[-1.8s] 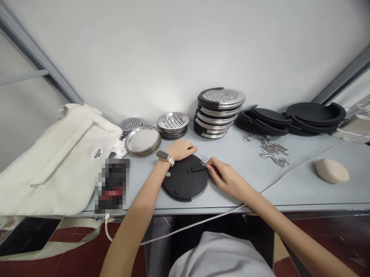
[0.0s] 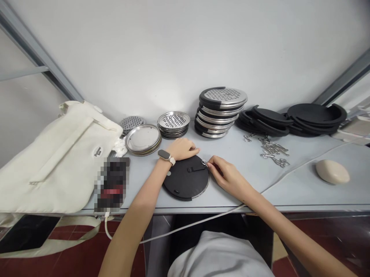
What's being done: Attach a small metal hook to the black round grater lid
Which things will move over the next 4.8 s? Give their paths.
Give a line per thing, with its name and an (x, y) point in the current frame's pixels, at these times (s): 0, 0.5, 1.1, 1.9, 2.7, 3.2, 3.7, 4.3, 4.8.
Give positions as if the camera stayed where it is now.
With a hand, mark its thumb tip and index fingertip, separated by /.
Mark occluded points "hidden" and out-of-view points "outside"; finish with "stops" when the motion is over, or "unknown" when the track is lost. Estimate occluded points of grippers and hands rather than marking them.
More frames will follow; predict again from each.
right hand: (210, 165)/(211, 171) (211, 164)/(210, 167) (209, 166)/(201, 161) (208, 168)/(201, 163) (209, 169)/(202, 164) stops

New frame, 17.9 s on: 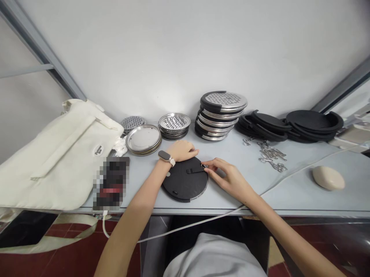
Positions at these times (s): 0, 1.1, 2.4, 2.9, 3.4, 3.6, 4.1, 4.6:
right hand: (208, 170)/(201, 166) (208, 170)/(203, 167) (208, 171)/(203, 166) (208, 171)/(203, 166) (209, 170)/(204, 164) (210, 168)/(205, 162) (209, 168)/(208, 171) (210, 166)/(210, 170)

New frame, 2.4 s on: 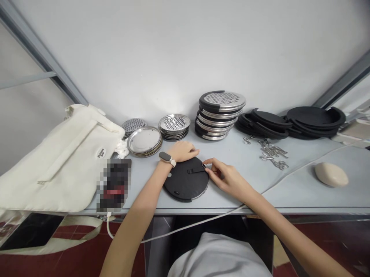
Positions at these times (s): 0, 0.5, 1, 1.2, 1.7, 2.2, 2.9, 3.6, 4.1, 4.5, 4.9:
right hand: (209, 171)/(203, 166) (208, 171)/(204, 166) (209, 170)/(204, 164) (210, 168)/(205, 162) (210, 168)/(209, 171) (211, 166)/(211, 170) (209, 169)/(202, 164) stops

